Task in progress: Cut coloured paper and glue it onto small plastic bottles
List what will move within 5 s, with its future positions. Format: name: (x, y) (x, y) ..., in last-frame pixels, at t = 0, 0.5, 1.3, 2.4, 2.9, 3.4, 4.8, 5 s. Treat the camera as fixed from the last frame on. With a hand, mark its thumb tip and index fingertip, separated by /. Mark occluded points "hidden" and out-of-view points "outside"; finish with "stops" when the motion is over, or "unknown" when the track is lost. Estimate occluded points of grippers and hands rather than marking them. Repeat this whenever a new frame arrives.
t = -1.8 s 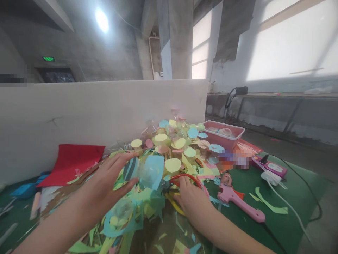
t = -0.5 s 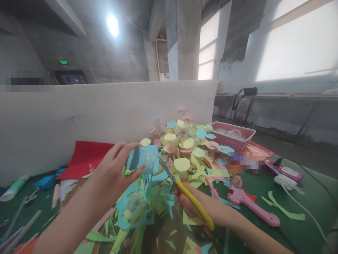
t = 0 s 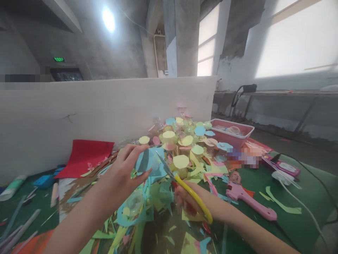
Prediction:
scissors with yellow and red handles: (178, 180) (180, 177) (180, 178) (181, 181) (182, 180) hidden (183, 176) (184, 175)
small clear plastic bottle with blue paper ends: (149, 163) (152, 159) (154, 162) (155, 161) (155, 163) (160, 162) (157, 163) (155, 161)
left hand: (147, 166)/(150, 150) (152, 162)/(146, 142) (155, 164)/(152, 148) (156, 168)/(155, 145) (156, 168)/(156, 145) (163, 167)/(156, 160) (157, 168)/(157, 159) (156, 166)/(156, 156)
right hand: (175, 187)/(179, 200) (177, 176)/(177, 196) (176, 186)/(182, 196) (176, 186)/(182, 196) (176, 180)/(181, 200) unknown

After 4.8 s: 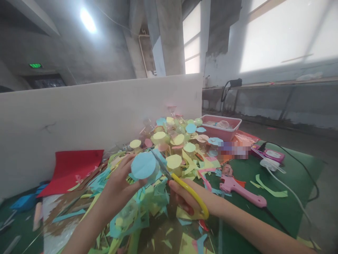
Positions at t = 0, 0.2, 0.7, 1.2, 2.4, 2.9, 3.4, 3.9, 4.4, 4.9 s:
scissors with yellow and red handles: (175, 178) (176, 177) (175, 178) (175, 180) (175, 182) (175, 183) (173, 185) (172, 190) (171, 196) (171, 197)
small clear plastic bottle with blue paper ends: (147, 168) (145, 166) (141, 165) (134, 164) (139, 174) (126, 169) (122, 164) (119, 160) (142, 172) (139, 181)
left hand: (147, 173)/(147, 164) (146, 171)/(146, 161) (142, 169)/(141, 158) (137, 170)/(135, 154) (135, 185)/(138, 163) (126, 176)/(126, 158) unknown
right hand: (169, 180)/(179, 201) (168, 177)/(175, 196) (167, 179)/(180, 196) (166, 182)/(182, 201) (167, 184)/(175, 203) (167, 185)/(175, 205) (165, 192)/(175, 205) (168, 208)/(176, 187) (172, 207)/(176, 191) (171, 208)/(177, 192)

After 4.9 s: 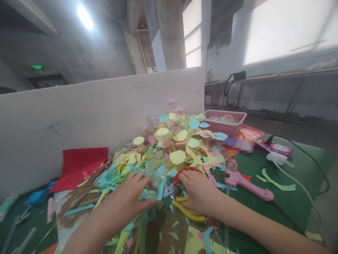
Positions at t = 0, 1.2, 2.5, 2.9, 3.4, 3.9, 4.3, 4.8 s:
scissors with yellow and red handles: (176, 191) (174, 190) (186, 167) (183, 173) (181, 177) (180, 176) (181, 174) (183, 173)
small clear plastic bottle with blue paper ends: (144, 176) hidden (137, 154) (136, 152) (139, 152) (139, 152) (149, 158) (149, 160)
left hand: (152, 197)/(151, 192) (120, 158)/(116, 151) (140, 156)/(138, 152) (135, 150)/(144, 148) (146, 154)/(144, 148) (145, 154)/(136, 145) (155, 161)/(145, 154) (155, 163)/(146, 156)
right hand: (176, 202)/(181, 186) (176, 202)/(179, 187) (174, 171)/(180, 177) (172, 178)/(182, 185) (170, 183)/(181, 189) (173, 183)/(179, 192) (174, 178)/(183, 192) (172, 173)/(182, 191)

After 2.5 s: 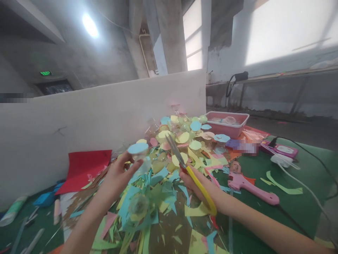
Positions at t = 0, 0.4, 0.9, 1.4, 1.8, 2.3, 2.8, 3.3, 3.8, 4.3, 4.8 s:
scissors with yellow and red handles: (188, 170) (185, 176) (183, 180) (182, 179) (184, 177) stops
small clear plastic bottle with blue paper ends: (139, 157) (139, 155) (141, 155) (142, 155) (151, 161) (152, 162) (151, 163) (152, 160) (150, 165) (152, 167) (152, 169)
left hand: (143, 159)/(141, 155) (138, 153)/(146, 150) (149, 157)/(147, 151) (148, 156)/(139, 148) (158, 164)/(147, 157) (158, 166)/(148, 158) (157, 166)/(146, 157) (155, 167)/(149, 157) (157, 166)/(152, 158) (157, 168)/(154, 156) (156, 172)/(156, 158)
right hand: (176, 174)/(182, 179) (174, 181)/(185, 188) (172, 186)/(184, 191) (176, 186)/(182, 195) (176, 181)/(186, 195) (175, 175)/(185, 194) (174, 180)/(187, 190) (174, 177)/(186, 192) (174, 183)/(185, 191) (174, 179)/(185, 191) (173, 183)/(187, 192)

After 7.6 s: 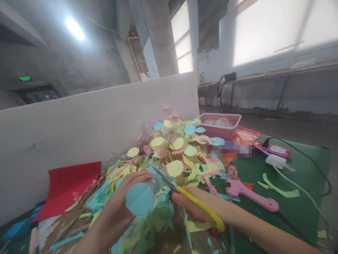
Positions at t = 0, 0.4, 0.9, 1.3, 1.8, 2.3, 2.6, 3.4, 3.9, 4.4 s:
small clear plastic bottle with blue paper ends: (146, 192) (151, 182) (149, 190) (146, 187) (147, 188) (146, 189) (146, 188) (146, 191) (146, 194) (147, 197)
left hand: (144, 194)/(152, 178) (150, 189)/(150, 173) (153, 186)/(149, 175) (152, 188)/(150, 176) (152, 190)/(151, 178) (147, 192)/(150, 179) (145, 191)/(150, 179) (146, 195)/(153, 182) (146, 197)/(152, 188) (145, 198)/(152, 188)
right hand: (170, 196)/(187, 210) (171, 190)/(186, 206) (171, 200)/(183, 208) (170, 195)/(182, 209) (169, 202)/(184, 208) (171, 200)/(185, 206) (169, 194)/(186, 209) (171, 197)/(187, 213) (170, 197)/(183, 217) (170, 205)/(185, 213)

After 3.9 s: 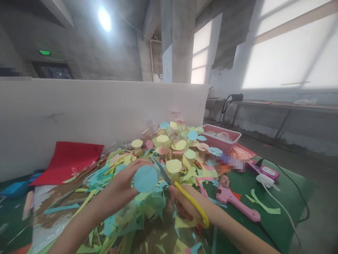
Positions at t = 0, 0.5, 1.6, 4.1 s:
scissors with yellow and red handles: (177, 186) (177, 186) (173, 195) hidden
small clear plastic bottle with blue paper ends: (149, 176) (150, 180) (125, 156) (166, 125)
left hand: (149, 179)/(156, 173) (147, 180)/(156, 173) (130, 159)/(125, 154) (167, 119)/(165, 119)
right hand: (170, 184)/(176, 206) (168, 191)/(178, 202) (164, 197)/(182, 208) unknown

